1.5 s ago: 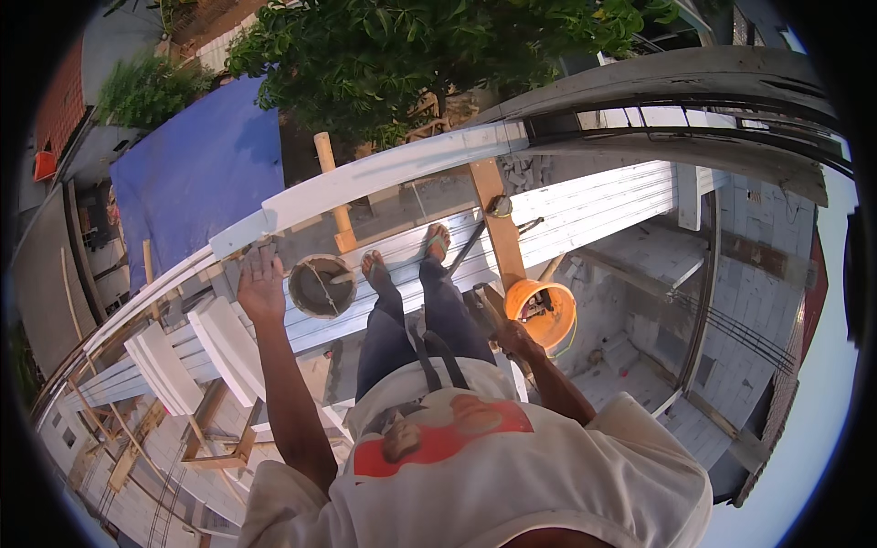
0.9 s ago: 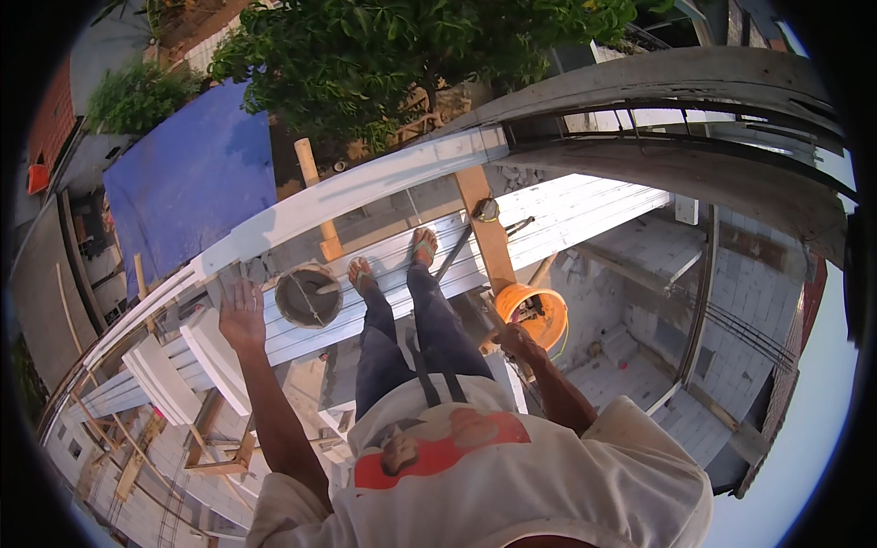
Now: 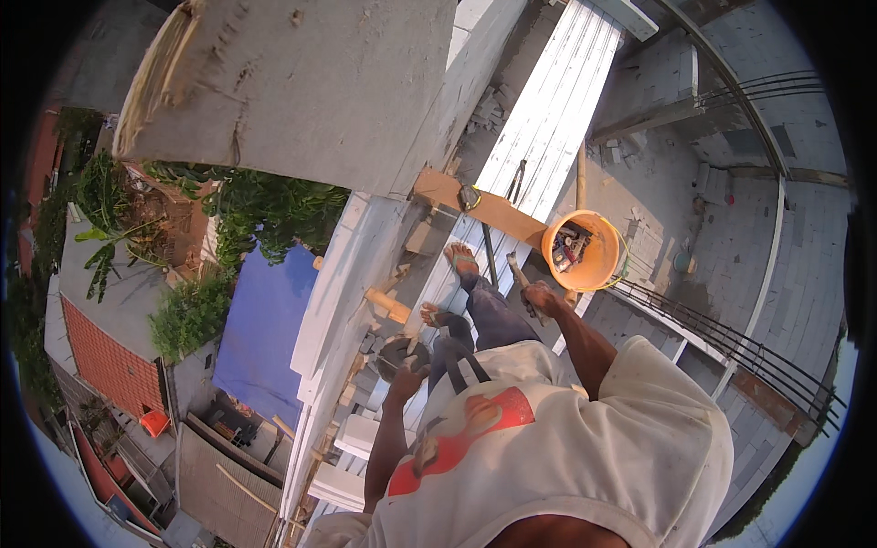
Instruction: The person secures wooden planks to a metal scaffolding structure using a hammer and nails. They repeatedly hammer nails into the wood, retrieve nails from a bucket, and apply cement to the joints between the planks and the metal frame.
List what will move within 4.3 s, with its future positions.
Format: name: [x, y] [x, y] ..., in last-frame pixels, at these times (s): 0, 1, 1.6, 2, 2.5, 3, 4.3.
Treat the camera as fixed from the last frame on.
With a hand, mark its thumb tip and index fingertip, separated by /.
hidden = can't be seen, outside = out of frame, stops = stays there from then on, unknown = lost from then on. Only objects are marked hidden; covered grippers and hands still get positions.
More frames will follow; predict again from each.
claw hammer with wooden handle: [522, 279] [511, 227] [525, 181] [530, 185] [523, 187] stops
dark metal crowbar: [489, 255] [489, 255] [489, 255] [489, 255] [486, 253] [485, 279] [450, 211]
left hand: [429, 369]/[417, 363] [445, 375]/[406, 354] [437, 356]/[411, 346] [436, 358]/[413, 344] [442, 361]/[418, 349] [439, 358]/[417, 344] [440, 333]/[428, 326]
right hand: [521, 294]/[525, 301] [514, 261]/[523, 243] [518, 191]/[529, 187] [517, 200]/[526, 192] [485, 256]/[495, 248] [481, 285]/[485, 286] [465, 217]/[470, 216]

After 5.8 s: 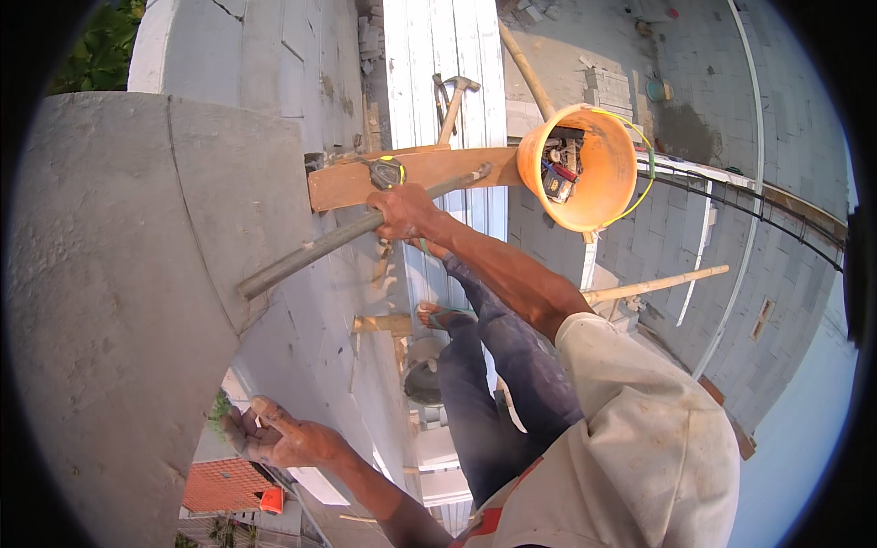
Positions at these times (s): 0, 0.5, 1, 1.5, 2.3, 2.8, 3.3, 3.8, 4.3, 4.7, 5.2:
dark metal crowbar: [359, 227] [370, 217] [400, 211] [460, 276] [430, 222] [425, 211] [469, 196] [488, 193] [405, 214] [414, 212] [419, 211]
orange plastic bucket: [578, 167] [578, 167] [578, 167] [578, 167] [578, 167] [578, 167] [578, 167] [578, 167] [557, 122] [477, 30] [452, 30]
left hand: [255, 399]/[230, 411] [360, 246]/[354, 214] [368, 238]/[350, 230] [435, 360]/[418, 362] [428, 235]/[418, 224] [416, 219]/[411, 209] [406, 206]/[402, 200] [412, 202]/[409, 198] [416, 206]/[410, 203] [423, 208]/[423, 207] [425, 210]/[423, 208]
right hand: [376, 225]/[378, 215] [375, 222]/[378, 209] [395, 218]/[395, 207] [432, 317]/[431, 308] [450, 222]/[451, 212] [456, 206]/[453, 204] [602, 229]/[595, 224] [666, 187]/[659, 175] [646, 71]/[624, 58] outside outside

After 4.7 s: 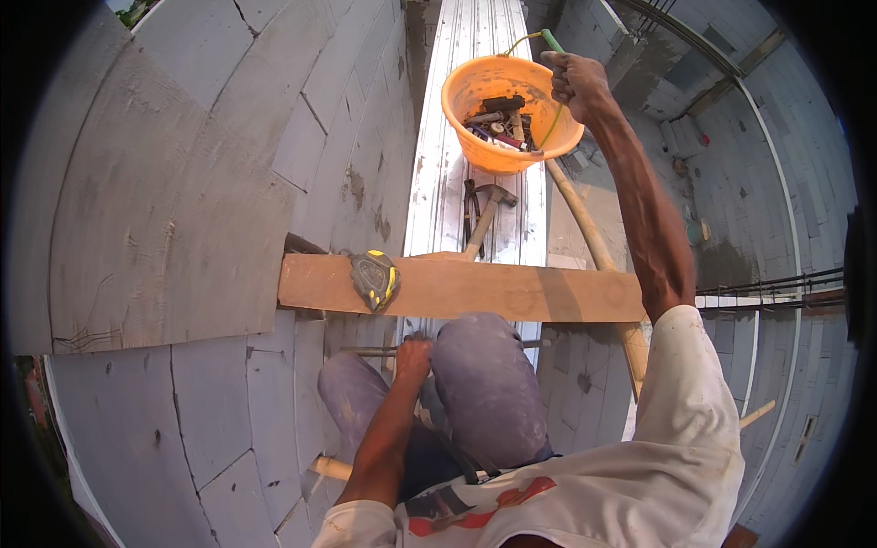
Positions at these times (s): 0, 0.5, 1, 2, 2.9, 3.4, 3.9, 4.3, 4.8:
dark metal crowbar: [415, 351] [427, 352] [446, 342] [469, 340] [427, 353] [383, 356] [497, 350] stops
orange plastic bucket: [511, 114] [491, 122] stops
black and yellow tape measure: [374, 279] [374, 279] [374, 279] [374, 279] [374, 279] [374, 279] [374, 279] [366, 279] [327, 275]
left hand: [428, 349]/[429, 348] [431, 353]/[431, 351] [436, 348]/[436, 340] [439, 353]/[441, 335] [429, 377]/[423, 354] [403, 367]/[404, 357] [371, 315]/[339, 291] [393, 296]/[345, 260] [349, 281]/[307, 257]
right hand: [555, 53]/[543, 58] [522, 76]/[527, 73] [603, 123]/[605, 107] [558, 353]/[582, 313] [535, 299]/[538, 272] [519, 298]/[529, 277] [543, 240]/[551, 220] [538, 255]/[545, 239] [541, 255]/[548, 237]

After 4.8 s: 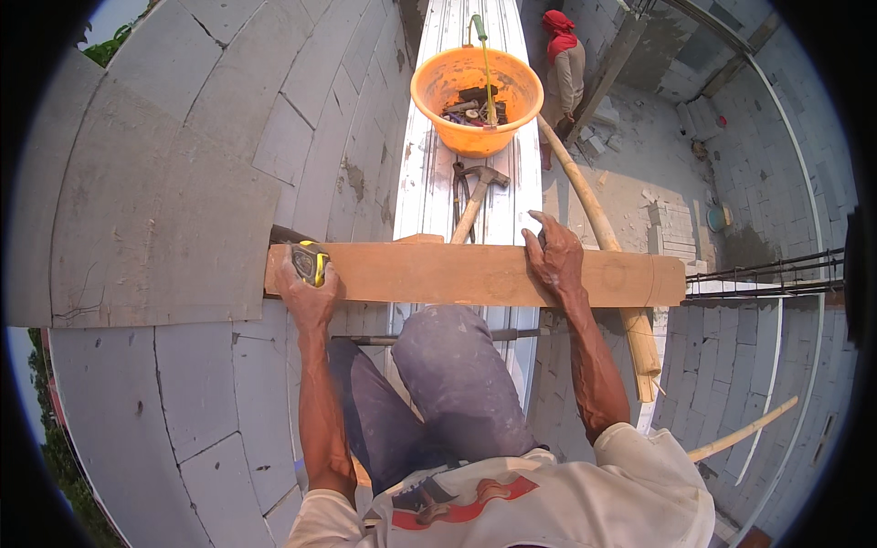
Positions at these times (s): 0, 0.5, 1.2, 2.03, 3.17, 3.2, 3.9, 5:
long narrow wooden batten: hidden hidden hidden hidden [732, 133] [732, 146] [190, 223] [201, 219]
left hand: [330, 268]/[289, 246] [325, 273]/[274, 251] [327, 271]/[275, 248] [323, 272]/[270, 250] [339, 254]/[271, 237] [347, 247]/[274, 229] [516, 264]/[516, 235] [413, 259]/[419, 243]
right hand: [528, 235]/[535, 216] [525, 238]/[532, 219] [526, 237]/[532, 219] [572, 188]/[587, 182] unknown

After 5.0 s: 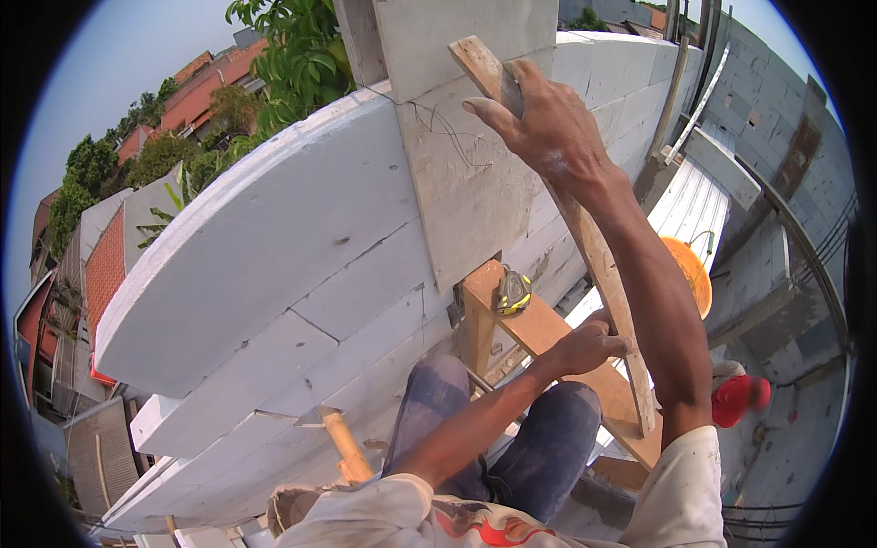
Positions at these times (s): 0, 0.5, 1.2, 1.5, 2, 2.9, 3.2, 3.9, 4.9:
long narrow wooden batten: [578, 219] [546, 269] [574, 325] [577, 335] [584, 372] [607, 352] [619, 374] [615, 382] [616, 381]
left hand: [630, 349]/[625, 345] [614, 371]/[619, 363] [595, 365]/[601, 339] [600, 368]/[592, 339] [583, 389]/[585, 360] [616, 367]/[603, 350] [604, 378]/[598, 352] [597, 381]/[591, 355] [597, 385]/[596, 354]
right hand: [471, 110]/[507, 95] [482, 182]/[504, 144] [696, 362]/[698, 357] [673, 300]/[670, 299] [647, 295]/[645, 295] [656, 289]/[654, 289] [649, 292]/[643, 288] [651, 281]/[651, 280] [644, 289]/[642, 285]

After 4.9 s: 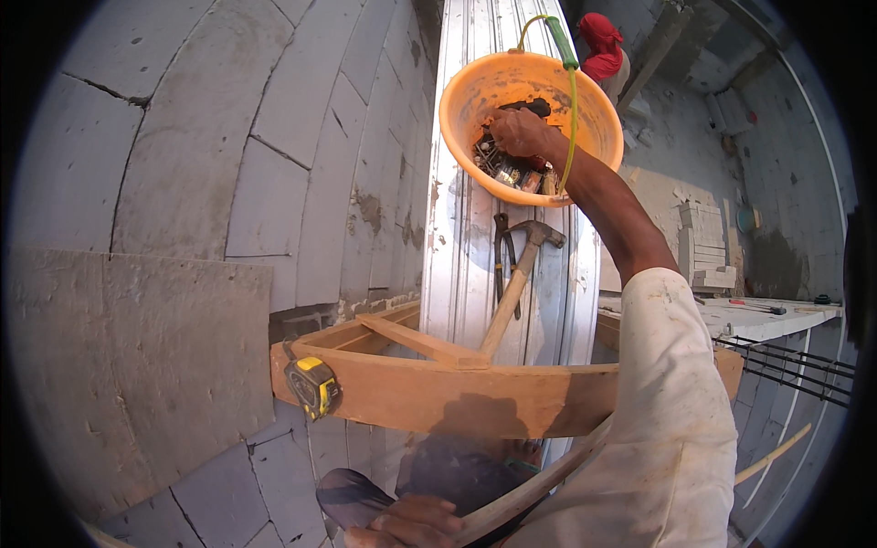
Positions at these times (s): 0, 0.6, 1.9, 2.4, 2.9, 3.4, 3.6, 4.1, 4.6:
long narrow wooden batten: [477, 523] [479, 522] [481, 518] outside [431, 532] [379, 473] [359, 405] [332, 394] [278, 331]
left hand: outside outside outside/[397, 544] outside/[388, 541] outside/[374, 523] [413, 524]/[401, 500] [445, 530]/[431, 502] [605, 408]/[622, 393] [628, 394]/[628, 386]
right hand: [501, 138]/[496, 134] [506, 150]/[499, 148] [504, 120]/[507, 120] [513, 99]/[518, 103] [692, 301]/[689, 295] [629, 416]/[634, 413] [628, 415]/[633, 414] [631, 411]/[635, 406] [639, 409]/[643, 400]

